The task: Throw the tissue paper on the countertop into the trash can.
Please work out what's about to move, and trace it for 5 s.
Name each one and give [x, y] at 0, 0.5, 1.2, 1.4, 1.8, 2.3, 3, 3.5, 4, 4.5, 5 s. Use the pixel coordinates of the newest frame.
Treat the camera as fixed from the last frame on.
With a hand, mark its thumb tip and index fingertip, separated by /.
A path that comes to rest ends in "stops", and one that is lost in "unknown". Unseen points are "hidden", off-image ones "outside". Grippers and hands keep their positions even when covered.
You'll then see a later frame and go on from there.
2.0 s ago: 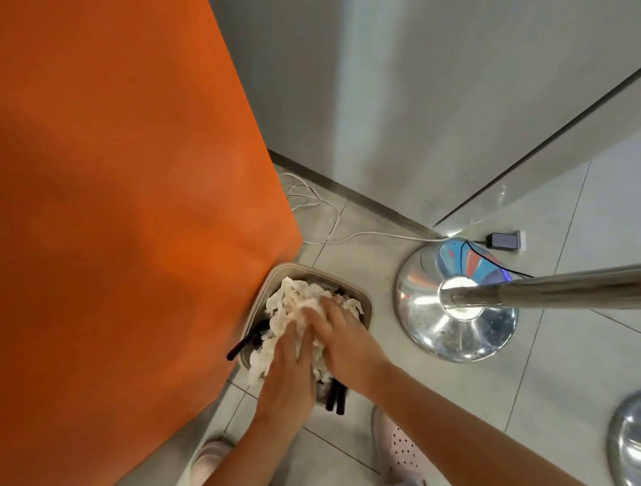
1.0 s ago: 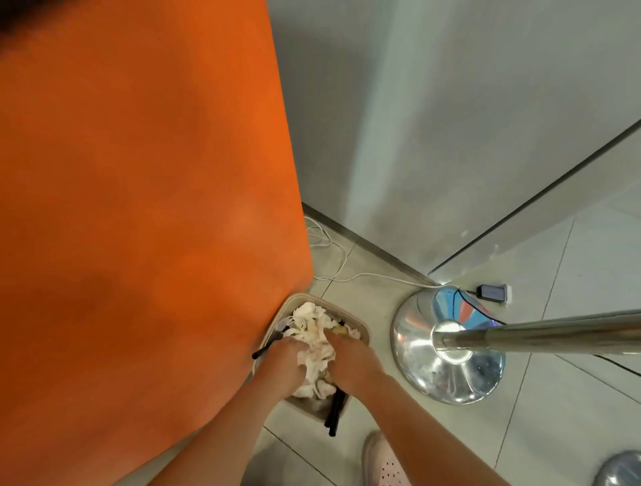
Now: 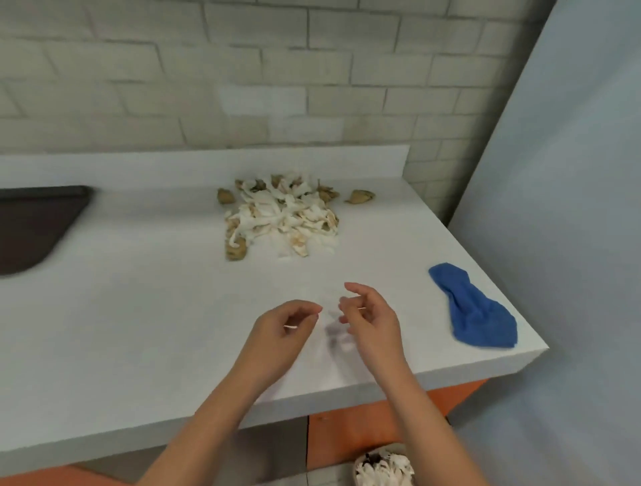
white tissue with brown scraps: hidden [227, 214] [241, 208] [236, 207] [208, 183] [174, 207] [230, 205] [212, 204] [200, 187] [224, 227] [216, 246]
crumpled brown and white paper: [235, 248] [235, 248] [235, 248] [235, 248] [235, 248] [233, 255] [265, 249] [268, 248] [264, 257] [252, 276] [307, 263]
left hand: [316, 315]/[326, 312] [217, 233]/[222, 229] [255, 229]/[255, 214] [238, 219]/[253, 214] [193, 186]/[214, 181] [181, 210]/[179, 207] [243, 218]/[239, 192] [207, 205]/[211, 196] [198, 200]/[215, 197] [232, 230]/[228, 228] [222, 250]/[219, 246]
right hand: [342, 301]/[341, 287] [257, 240]/[266, 222] [274, 254]/[280, 241] [284, 253]/[277, 249] [289, 241]/[276, 221] [196, 244]/[219, 226] [235, 223]/[238, 220] [237, 219]/[238, 216] [238, 233]/[252, 220] [222, 248]/[226, 251] [271, 233]/[271, 242]

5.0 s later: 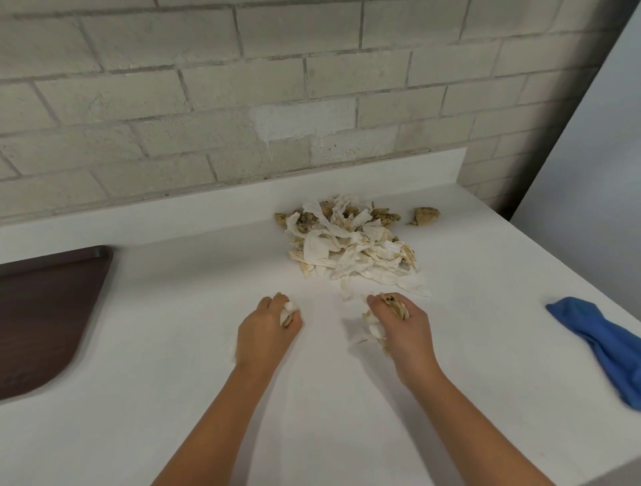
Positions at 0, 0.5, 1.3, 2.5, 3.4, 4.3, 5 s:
white tissue with brown scraps: [288, 314] [284, 313] [290, 310] outside outside hidden hidden
crumpled brown and white paper: [389, 312] [351, 291] [413, 299] outside outside hidden hidden
left hand: [294, 315]/[288, 310] [289, 312]/[277, 293] [314, 311]/[296, 298] outside outside outside [593, 444]/[619, 434]
right hand: [369, 298]/[371, 310] [337, 286]/[349, 280] [398, 253]/[402, 259] outside outside outside [620, 429]/[632, 399]

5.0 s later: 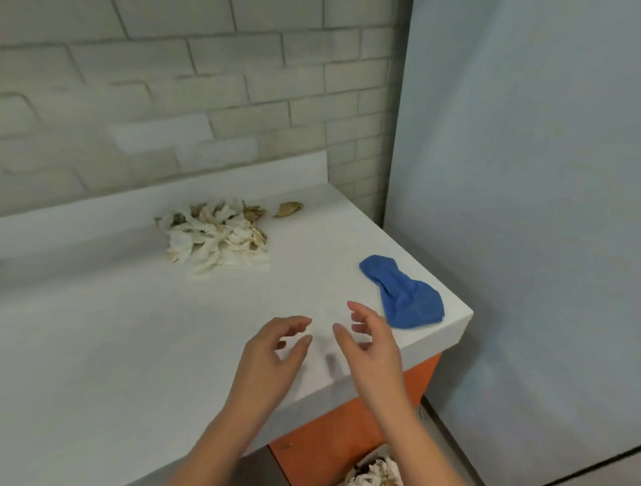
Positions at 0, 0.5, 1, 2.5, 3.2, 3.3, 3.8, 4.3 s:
stained white tissue bunch: [215, 256] [215, 256] [215, 256] [215, 256] [181, 236] [175, 231] [165, 264] [184, 295]
brown paper wad with white tissue: [288, 208] [288, 208] [288, 208] [257, 245] [252, 261] [252, 261] [252, 262] [252, 277]
left hand: [309, 337]/[316, 323] [175, 285]/[179, 278] [196, 254]/[200, 250] [215, 256]/[204, 255] [147, 234]/[158, 232] [146, 215]/[157, 224] [154, 259]/[156, 242] [191, 300]/[174, 288]
right hand: [335, 326]/[345, 304] [230, 269]/[241, 250] [248, 239]/[254, 230] [229, 267]/[245, 250] [251, 266]/[257, 256] [251, 265]/[257, 262] [258, 257]/[255, 256] [237, 275]/[255, 281]

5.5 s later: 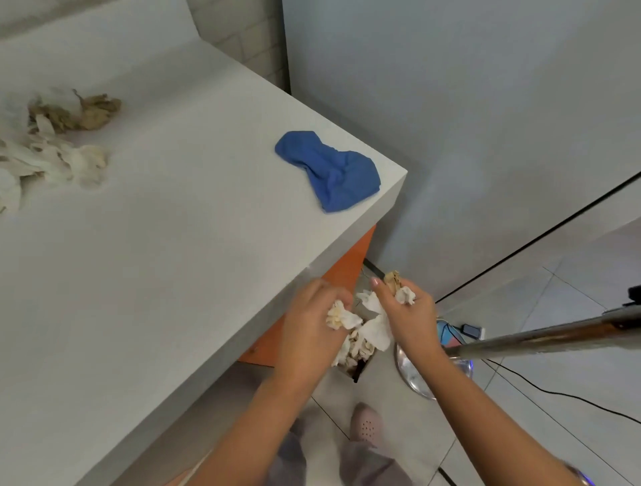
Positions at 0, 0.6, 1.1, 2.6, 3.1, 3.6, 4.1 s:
brown paper wad with white tissue: [391, 296] [379, 319] [366, 326] hidden hidden hidden hidden
crumpled white tissue strip: [10, 185] [10, 185] [10, 185] [10, 185] [10, 185] [10, 185] [2, 158]
left hand: [339, 321]/[350, 306] [350, 316]/[343, 316] [355, 336]/[353, 320] [1, 299]/outside outside outside outside
right hand: [373, 281]/[395, 307] [370, 312]/[376, 324] [357, 323]/[366, 324] [81, 217]/[93, 185] [52, 210]/[71, 176] [45, 155]/[46, 127] [94, 176]/[90, 173]

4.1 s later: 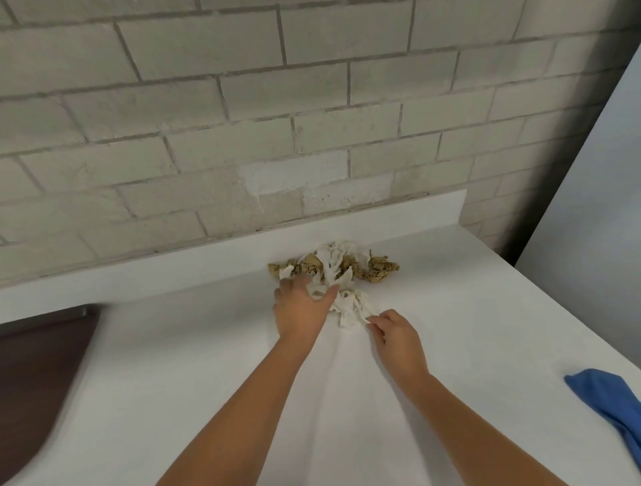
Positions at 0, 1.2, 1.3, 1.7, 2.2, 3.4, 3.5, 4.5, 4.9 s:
crumpled white tissue strip: [316, 291] [307, 305] [308, 310] [275, 312] [269, 338] [316, 382] [331, 402] outside outside
small stained tissue wad: [353, 309] [338, 311] [343, 315] [359, 314] [287, 297] [381, 398] [406, 417] outside outside
left hand: [335, 284]/[306, 277] [325, 313]/[298, 290] [321, 321]/[301, 299] [255, 318]/[270, 306] [272, 339]/[253, 355] [323, 384]/[308, 408] [352, 399]/[333, 442] outside outside
right hand: [371, 329]/[368, 324] [332, 315]/[345, 309] [338, 316]/[348, 311] [347, 318]/[353, 313] [285, 295]/[276, 279] [378, 402]/[388, 410] [408, 419]/[424, 443] outside outside

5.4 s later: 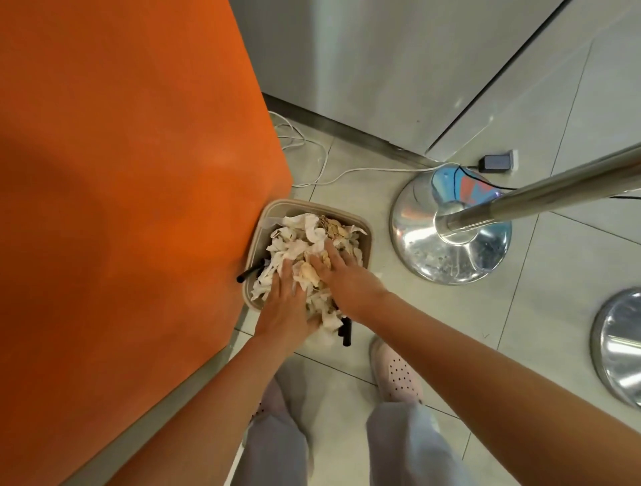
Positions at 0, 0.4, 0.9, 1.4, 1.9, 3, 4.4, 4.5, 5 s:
small stained tissue wad: [316, 266] [317, 255] [318, 252] hidden hidden hidden hidden hidden hidden
left hand: [320, 311]/[302, 271] [299, 286]/[302, 254] [313, 293]/[309, 256] [295, 273]/[290, 242] unknown
right hand: [340, 284]/[311, 248] [332, 281]/[312, 245] [326, 287]/[313, 245] [310, 268]/[301, 229] unknown

